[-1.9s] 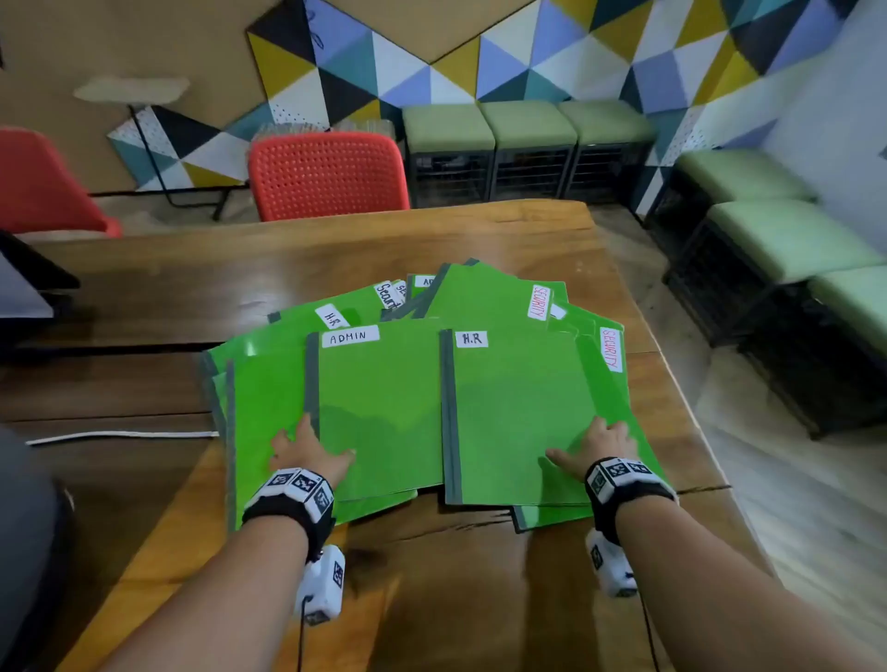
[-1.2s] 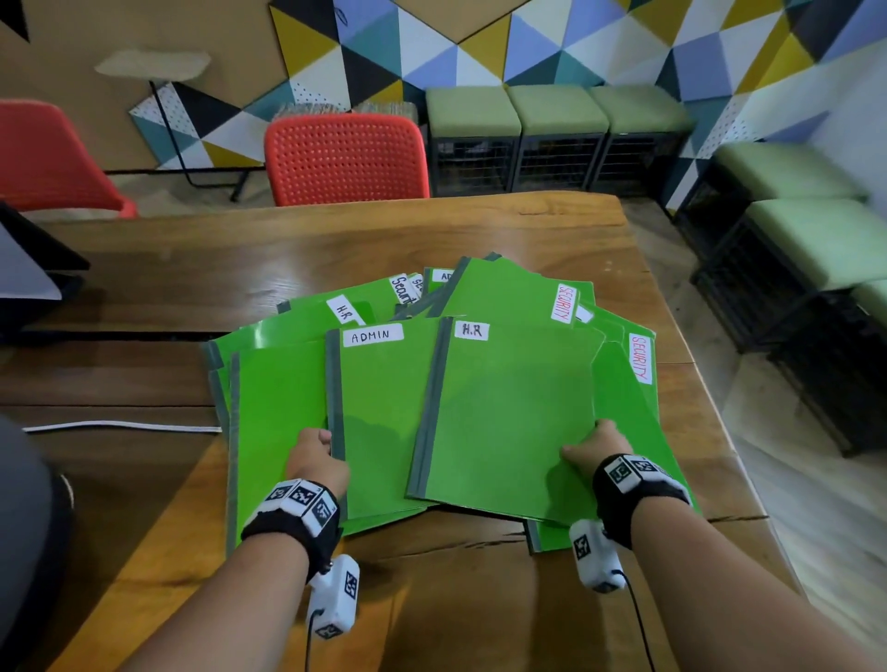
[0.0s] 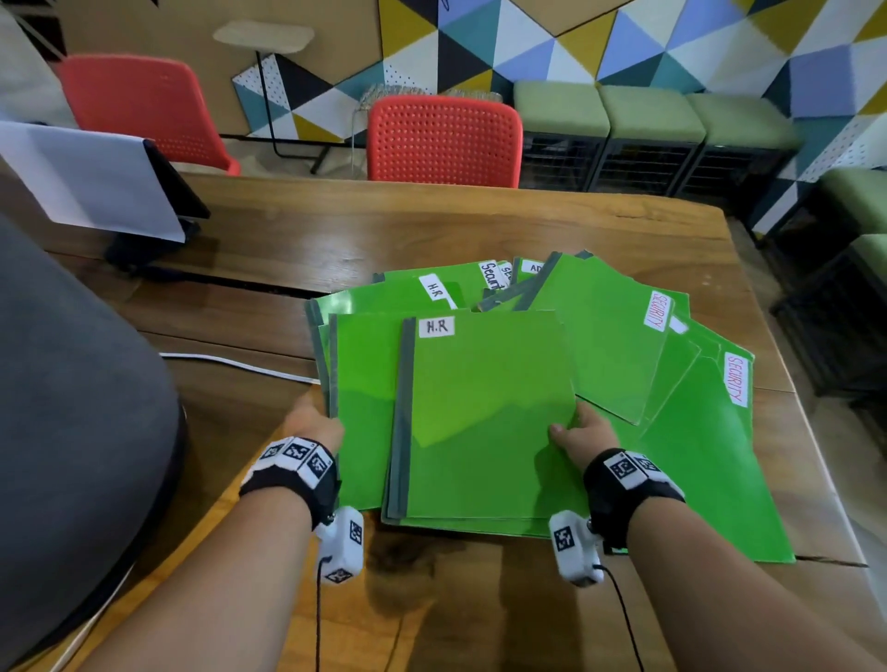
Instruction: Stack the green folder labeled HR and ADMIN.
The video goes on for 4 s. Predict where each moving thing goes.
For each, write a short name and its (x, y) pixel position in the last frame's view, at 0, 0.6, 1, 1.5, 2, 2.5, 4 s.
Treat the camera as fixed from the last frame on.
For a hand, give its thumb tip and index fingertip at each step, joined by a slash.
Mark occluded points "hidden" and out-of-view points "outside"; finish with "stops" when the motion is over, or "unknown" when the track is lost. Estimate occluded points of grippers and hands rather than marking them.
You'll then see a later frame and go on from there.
green folder labeled H.R: (488, 416) (495, 384) (523, 422) (532, 402) (517, 384) (543, 393) (401, 419)
green folder with sideways H.R label: (381, 298) (381, 337) (381, 362) (387, 360) (360, 361) hidden hidden
green folder with red SECURITY label: (603, 326) (603, 326) (603, 326) (603, 326) (603, 326) (603, 326) (526, 389)
left hand: (337, 423)/(321, 410) (348, 409)/(347, 392) (357, 418)/(349, 401) (376, 407)/(350, 411) (309, 414)/(308, 410) (450, 409)/(435, 401) (380, 430)/(375, 434)
right hand: (545, 430)/(569, 406) (569, 406)/(592, 381) (593, 434)/(605, 421) (603, 418)/(618, 400) (599, 409)/(620, 387) (635, 411)/(636, 389) (625, 417)/(636, 369)

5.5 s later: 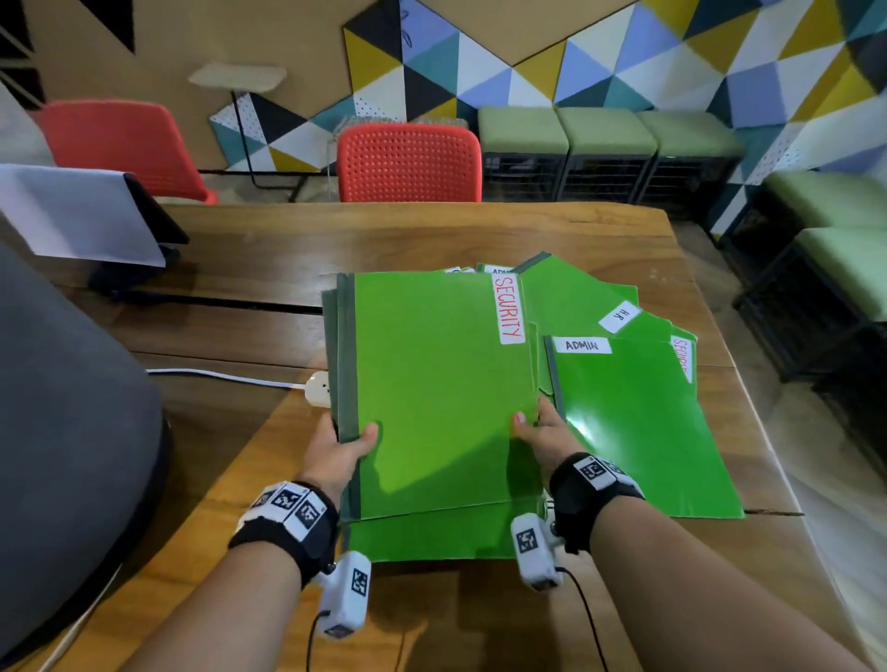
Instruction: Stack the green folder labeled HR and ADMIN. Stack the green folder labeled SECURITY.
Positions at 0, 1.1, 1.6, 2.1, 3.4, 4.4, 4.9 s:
green folder with red SECURITY label: (437, 392) (421, 454) (376, 545) (372, 514) stops
dark green folder labeled ADMIN: (638, 423) (638, 423) (638, 423) (638, 423) (591, 404) (549, 366) (523, 377)
green folder with sideways H.R label: (575, 301) (575, 301) (575, 301) (575, 301) (575, 301) (571, 261) (594, 306)
light green folder with grey spine: hidden hidden (479, 389) (479, 389) (481, 384) (498, 489) (498, 489)
left hand: (378, 416)/(360, 411) (347, 474)/(320, 455) (302, 554)/(254, 534) (275, 510)/(273, 498) (442, 396)/(448, 390) (486, 329)/(466, 339) (442, 354)/(445, 363)
right hand: (504, 417)/(517, 396) (507, 474)/(509, 448) (464, 568)/(464, 563) (469, 511)/(467, 509) (645, 401)/(673, 395) (609, 373)/(629, 380) (586, 366)/(602, 365)

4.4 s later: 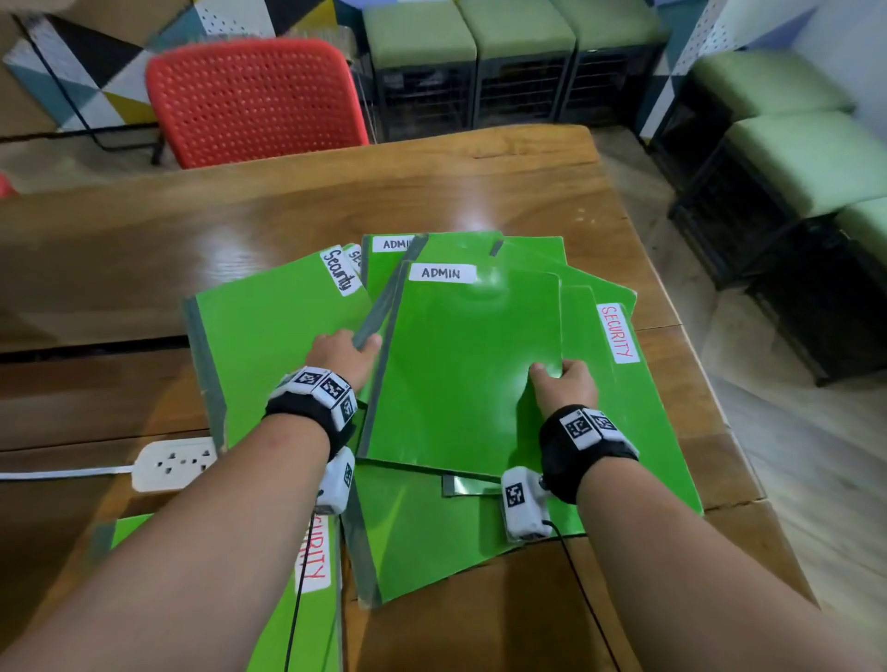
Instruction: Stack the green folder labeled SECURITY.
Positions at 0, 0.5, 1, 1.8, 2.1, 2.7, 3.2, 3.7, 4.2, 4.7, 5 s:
dark green folder labeled ADMIN: (464, 367) (426, 402) (426, 417) (297, 416) (403, 440) (505, 407) (413, 442) (401, 451) (379, 463) (256, 504) (222, 549)
green folder with sideways H.R label: (450, 252) (504, 297) hidden hidden hidden hidden hidden hidden hidden hidden hidden
green folder with black Security label: (270, 339) (270, 339) (261, 339) (107, 374) hidden hidden hidden hidden hidden hidden hidden
light green folder with grey spine: (416, 527) (416, 527) (416, 527) (416, 527) (416, 527) (376, 456) (426, 565) (431, 568) (418, 575) (357, 575) (354, 607)
green folder marked A: hidden hidden hidden hidden hidden hidden (531, 363) (557, 390) (542, 387) (509, 290) (425, 317)
left hand: (375, 338)/(355, 351) (312, 393)/(321, 403) (216, 400)/(206, 362) (58, 480)/(23, 420) (278, 435)/(296, 430) (339, 448)/(324, 434) (337, 425)/(289, 414) (319, 433)/(271, 418) (291, 452)/(247, 439) (167, 500)/(135, 505) (161, 521)/(146, 526)
right hand: (537, 365)/(563, 365) (505, 371)/(527, 359) (510, 389)/(529, 367) (424, 382)/(440, 364) (510, 391)/(521, 367) (578, 393)/(602, 379) (567, 412)/(605, 387) (627, 436)/(636, 437) (625, 461)/(642, 415) (590, 335)/(602, 306) (501, 366)/(532, 327)

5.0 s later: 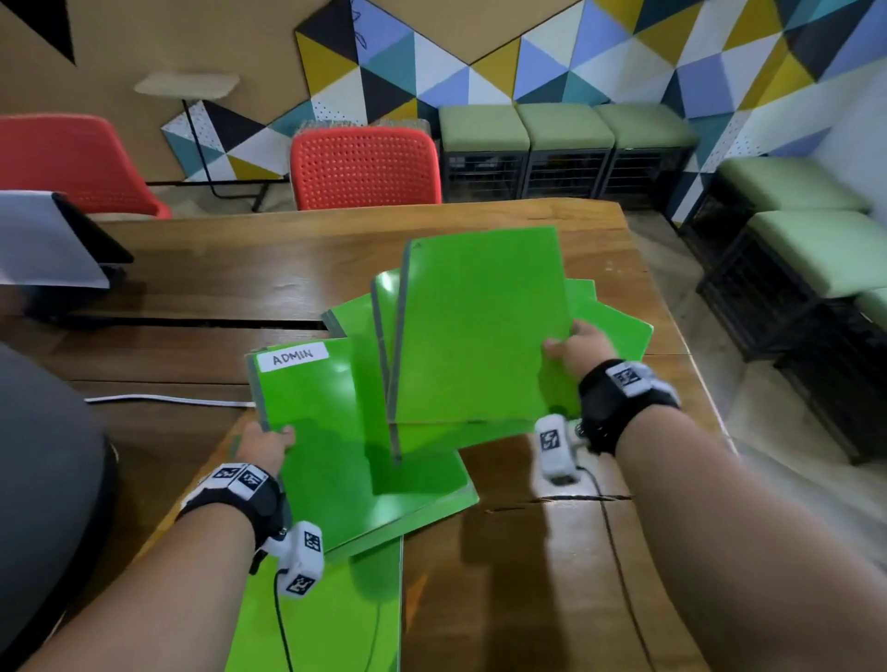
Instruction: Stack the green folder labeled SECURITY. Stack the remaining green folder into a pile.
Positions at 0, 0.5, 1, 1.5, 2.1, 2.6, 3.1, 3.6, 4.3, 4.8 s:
green folder marked A: (482, 326) (385, 387) (360, 400) (352, 399) (319, 545) (327, 549) stops
green folder with black SECURITY label: (353, 319) (353, 319) (353, 319) (353, 319) (353, 319) (353, 319) (458, 294) (473, 272) (487, 263) (500, 203)
glossy green folder labeled ADMIN: (468, 318) (468, 318) (468, 318) (468, 318) (468, 318) (468, 318) (468, 318) (468, 318) (494, 279) (547, 213)
plain green folder with grey spine: (515, 295) (515, 295) (515, 295) (515, 295) (515, 295) (515, 295) (515, 295) (545, 270) (528, 254) (514, 240)
unlabeled green folder: (610, 326) (610, 326) (610, 326) (610, 326) (610, 326) (610, 326) (586, 337) (551, 325) (521, 347) (530, 338)
left hand: (291, 429)/(277, 435) (327, 398)/(274, 374) (273, 425)/(239, 367) (257, 456)/(234, 443) (225, 571)/(183, 567) (357, 405)/(330, 387) (400, 377)/(384, 378) (418, 391)/(403, 336) (460, 364)/(416, 333) (452, 358)/(431, 327)
right hand: (544, 344)/(568, 325) (454, 404)/(483, 355) (441, 413)/(439, 347) (436, 447)/(450, 404) (389, 567)/(401, 548) (525, 433)/(533, 422) (589, 402)/(629, 395) (571, 391)/(588, 354) (553, 414)/(556, 358) (571, 370)/(602, 334)

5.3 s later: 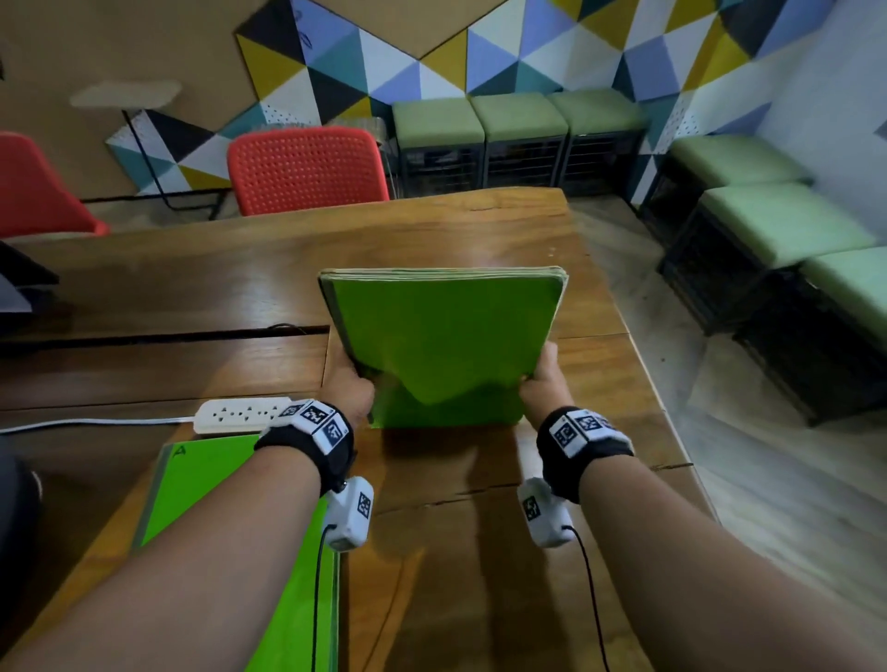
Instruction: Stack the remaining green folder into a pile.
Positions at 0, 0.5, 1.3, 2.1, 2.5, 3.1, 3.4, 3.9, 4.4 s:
unlabeled green folder: (443, 349) (367, 411) (241, 576) (295, 585) (304, 401) (333, 416) (330, 405) (358, 435) (468, 473)
left hand: (383, 375)/(362, 329) (266, 419)/(253, 404) (159, 562)/(134, 555) (231, 563)/(204, 567) (207, 435)/(184, 383) (253, 447)/(240, 403) (254, 437)/(234, 396) (291, 458)/(269, 429) (416, 475)/(376, 464)
right hand: (530, 386)/(526, 344) (455, 406)/(448, 383) (335, 546)/(355, 537) (362, 556)/(401, 538) (374, 427)/(408, 376) (412, 433)/(430, 393) (415, 427)/(427, 400) (440, 461)/(459, 448) (564, 479)/(575, 468)

